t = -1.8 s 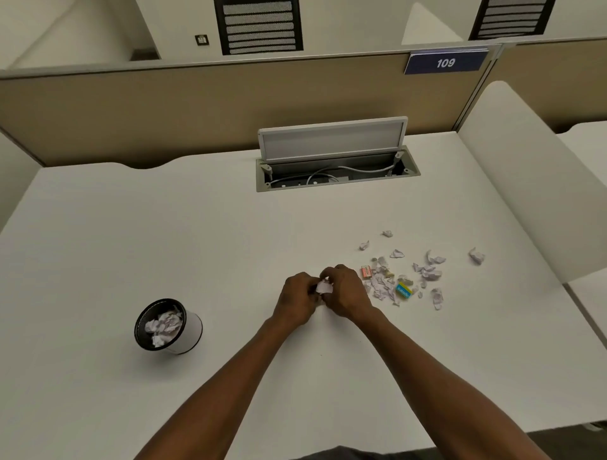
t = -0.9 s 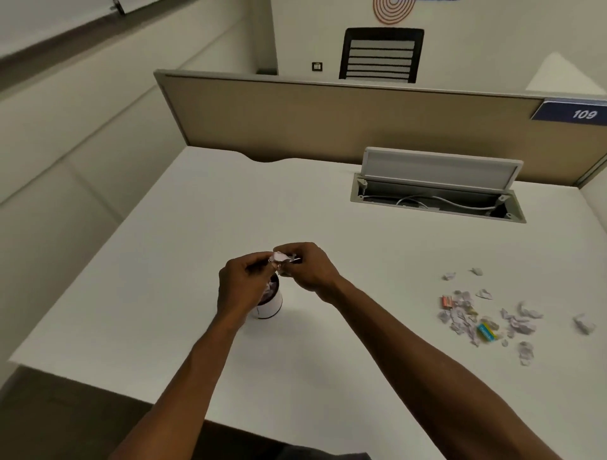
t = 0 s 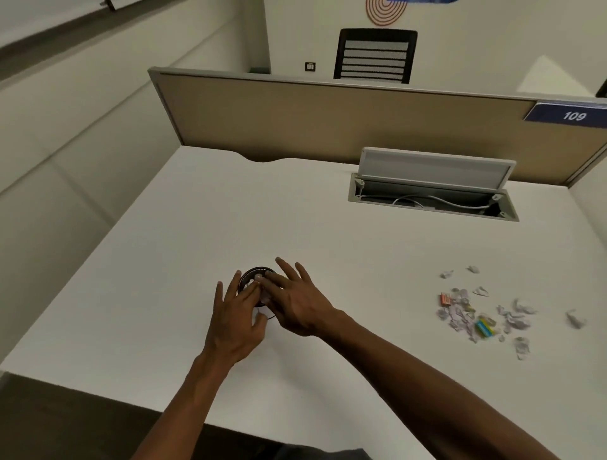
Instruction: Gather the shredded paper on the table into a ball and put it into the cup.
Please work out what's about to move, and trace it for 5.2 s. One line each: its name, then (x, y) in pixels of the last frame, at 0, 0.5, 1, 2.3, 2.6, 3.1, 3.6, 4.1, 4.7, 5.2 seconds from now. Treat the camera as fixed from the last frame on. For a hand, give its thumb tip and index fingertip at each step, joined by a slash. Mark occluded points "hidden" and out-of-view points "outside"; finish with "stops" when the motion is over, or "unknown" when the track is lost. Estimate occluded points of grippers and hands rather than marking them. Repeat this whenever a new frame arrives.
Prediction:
shredded paper with yellow, blue and orange scraps: (465, 315) (465, 315) (465, 315) (465, 315) (470, 335) (456, 332) (448, 336) (451, 337) (445, 334) (441, 327)
left hand: (260, 312)/(263, 284) (374, 338)/(372, 307) (429, 327)/(431, 300) (456, 289)/(458, 270) (451, 314)/(454, 297) (420, 316)/(421, 297) (415, 334)/(410, 309) (453, 361)/(436, 307) (451, 346)/(444, 317) (442, 335)/(442, 322)
right hand: (268, 297)/(263, 274) (429, 332)/(440, 314) (453, 351)/(452, 327) (485, 337)/(474, 317) (515, 349)/(507, 325) (479, 340)/(472, 309) (486, 340)/(483, 310) (489, 340)/(487, 321) (445, 349)/(453, 331) (440, 336)/(442, 325)

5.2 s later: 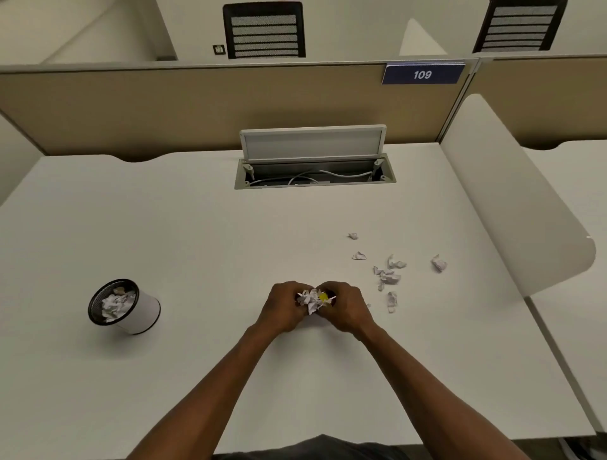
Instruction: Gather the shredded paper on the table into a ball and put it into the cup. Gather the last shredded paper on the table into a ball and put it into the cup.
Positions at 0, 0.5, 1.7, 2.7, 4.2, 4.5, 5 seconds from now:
shredded paper with yellow, blue and orange scraps: (314, 300) (229, 270) (116, 298) stops
bunch of crumpled white paper scraps: (389, 273) (389, 273) (389, 273) (389, 273) (387, 271) (374, 274) (362, 268)
left hand: (315, 307)/(315, 294) (230, 278)/(226, 265) (91, 313)/(93, 291) (201, 322)/(200, 300) (286, 310)/(277, 280) stops
right hand: (312, 309)/(316, 297) (232, 287)/(229, 270) (123, 295)/(109, 272) (234, 326)/(231, 321) (365, 297)/(379, 275) (362, 294)/(375, 275) (349, 282)/(359, 265)

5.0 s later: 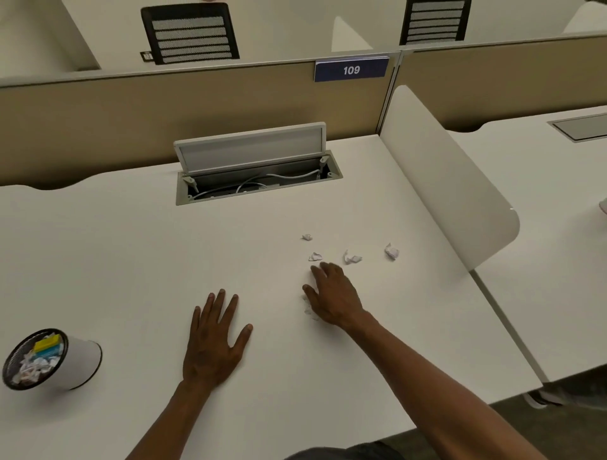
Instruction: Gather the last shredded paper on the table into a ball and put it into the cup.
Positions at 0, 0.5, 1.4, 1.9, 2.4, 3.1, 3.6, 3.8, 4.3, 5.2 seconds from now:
bunch of crumpled white paper scraps: (320, 268) (316, 260) (302, 287) (310, 299) (317, 298) (299, 304) (299, 307) (297, 306) (306, 309) (306, 312)
left hand: (247, 327)/(234, 296) (246, 326)/(233, 296) (247, 326)/(234, 296) (246, 328)/(234, 296) (247, 326)/(234, 296) (247, 326)/(234, 296) (247, 326)/(234, 295) (247, 327)/(234, 296) (299, 325)/(292, 281) (302, 317)/(305, 313)
right hand: (307, 285)/(315, 266) (298, 274)/(307, 264) (298, 287)/(301, 266) (320, 291)/(326, 274) (356, 271)/(368, 256) (294, 314)/(297, 289) (294, 324)/(315, 287) (291, 318)/(311, 279) (314, 332)/(320, 287) (306, 315)/(302, 314)

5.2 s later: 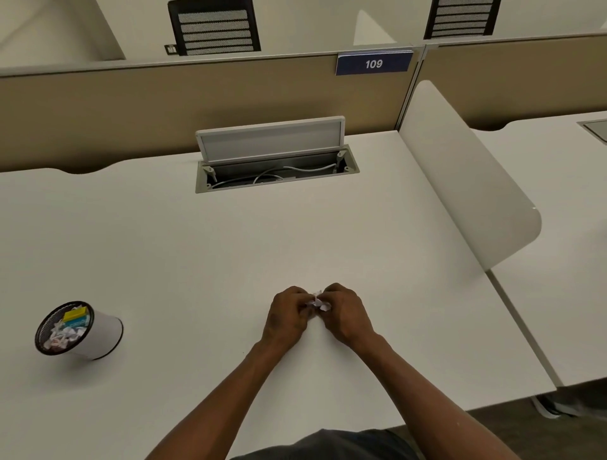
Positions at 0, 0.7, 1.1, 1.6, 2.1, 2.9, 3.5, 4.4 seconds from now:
bunch of crumpled white paper scraps: (318, 303) (269, 289) (168, 287) (50, 309) (63, 323) (60, 322) (54, 327) (56, 327)
left hand: (314, 306)/(317, 303) (264, 293)/(260, 286) (161, 297)/(156, 288) (47, 316)/(41, 311) (53, 330)/(54, 324) (51, 346)/(39, 321) (82, 357)/(52, 325) (81, 360)/(57, 330)
right hand: (318, 304)/(313, 304) (264, 293)/(265, 288) (166, 298)/(160, 292) (47, 320)/(54, 307) (67, 320)/(57, 308) (64, 322)/(58, 306) (81, 347)/(60, 317) (95, 355)/(72, 320)

